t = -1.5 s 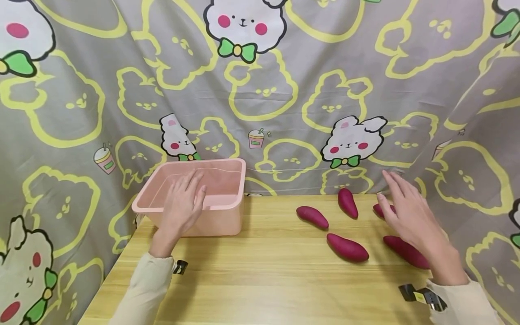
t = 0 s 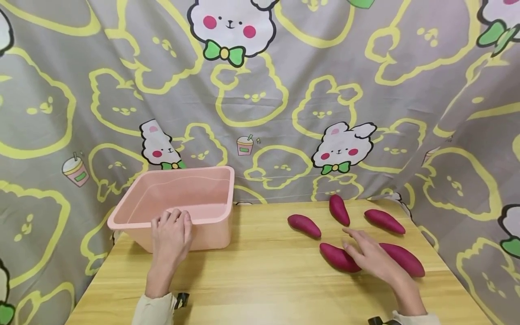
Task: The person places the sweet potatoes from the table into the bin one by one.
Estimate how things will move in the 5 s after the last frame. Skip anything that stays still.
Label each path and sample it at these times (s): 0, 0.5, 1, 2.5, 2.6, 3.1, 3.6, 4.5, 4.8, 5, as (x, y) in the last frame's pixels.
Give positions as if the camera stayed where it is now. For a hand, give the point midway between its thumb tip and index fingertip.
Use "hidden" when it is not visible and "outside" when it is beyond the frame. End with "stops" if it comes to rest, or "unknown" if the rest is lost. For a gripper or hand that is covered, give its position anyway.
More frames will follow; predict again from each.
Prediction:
purple sweet potato: (340, 257) (340, 257) (338, 257) (329, 233) (327, 230) (317, 223) (308, 216) (286, 207) (278, 203) (274, 199)
right hand: (344, 238) (337, 253) (338, 260) (330, 233) (327, 231) (317, 224) (308, 217) (285, 207) (276, 204) (271, 199)

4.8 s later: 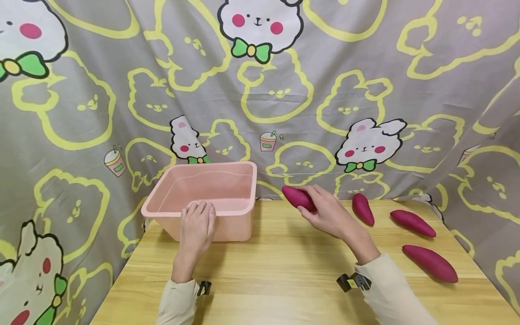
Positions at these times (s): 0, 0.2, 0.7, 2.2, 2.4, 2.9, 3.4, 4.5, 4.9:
purple sweet potato: (301, 200) (296, 195) (285, 191) (249, 189) (246, 190) (241, 194) (238, 198) hidden hidden
right hand: (299, 200) (294, 195) (281, 191) (250, 192) (247, 193) (241, 195) (238, 199) (235, 200) (240, 202)

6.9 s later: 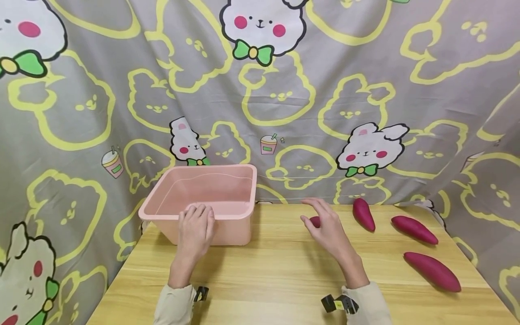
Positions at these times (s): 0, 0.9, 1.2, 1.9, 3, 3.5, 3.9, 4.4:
purple sweet potato: (322, 226) (322, 226) (322, 226) (324, 227) (324, 225) (322, 221) (320, 217) (318, 215)
right hand: (302, 211) (317, 216) (319, 221) (323, 225) (325, 223) (323, 218) (320, 215) (320, 212)

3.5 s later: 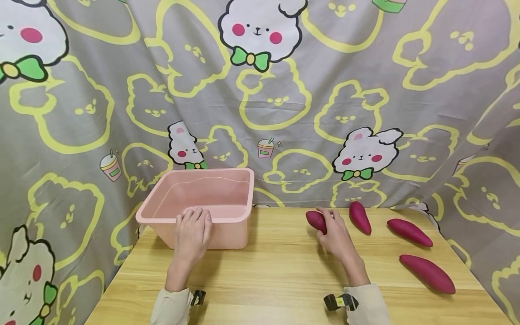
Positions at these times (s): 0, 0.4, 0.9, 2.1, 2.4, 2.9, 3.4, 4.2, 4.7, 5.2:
purple sweet potato: (318, 222) (317, 218) (315, 215) (297, 210) (290, 210) (279, 207) (270, 200) (258, 192) (251, 191) (245, 193)
right hand: (320, 221) (317, 218) (316, 215) (295, 207) (288, 208) (276, 205) (267, 198) (256, 190) (249, 188) (244, 189)

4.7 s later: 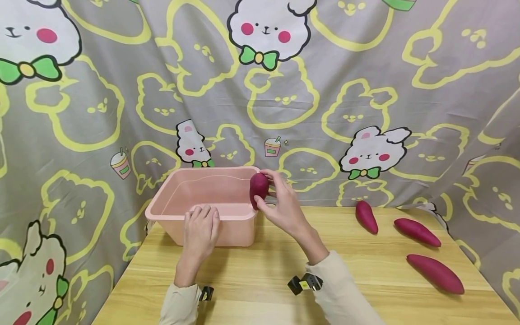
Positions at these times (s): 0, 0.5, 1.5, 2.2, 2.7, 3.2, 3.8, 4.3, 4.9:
purple sweet potato: (259, 190) (253, 191) (247, 195) (246, 199) (246, 204) (247, 210) stops
right hand: (257, 186) (252, 187) (245, 192) (243, 197) (244, 199) (247, 205) (267, 213) (286, 222) (318, 228)

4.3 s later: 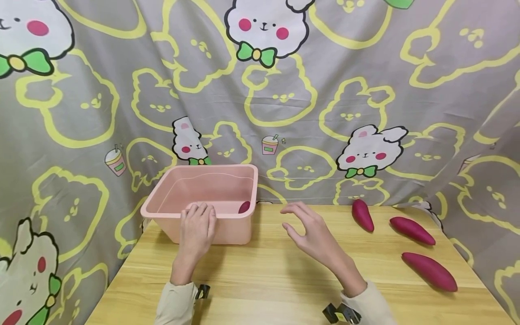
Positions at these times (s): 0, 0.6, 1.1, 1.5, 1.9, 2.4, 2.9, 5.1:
right hand: (283, 221) (315, 227) (337, 231) (352, 226) (371, 225) (396, 227) (417, 237) unknown

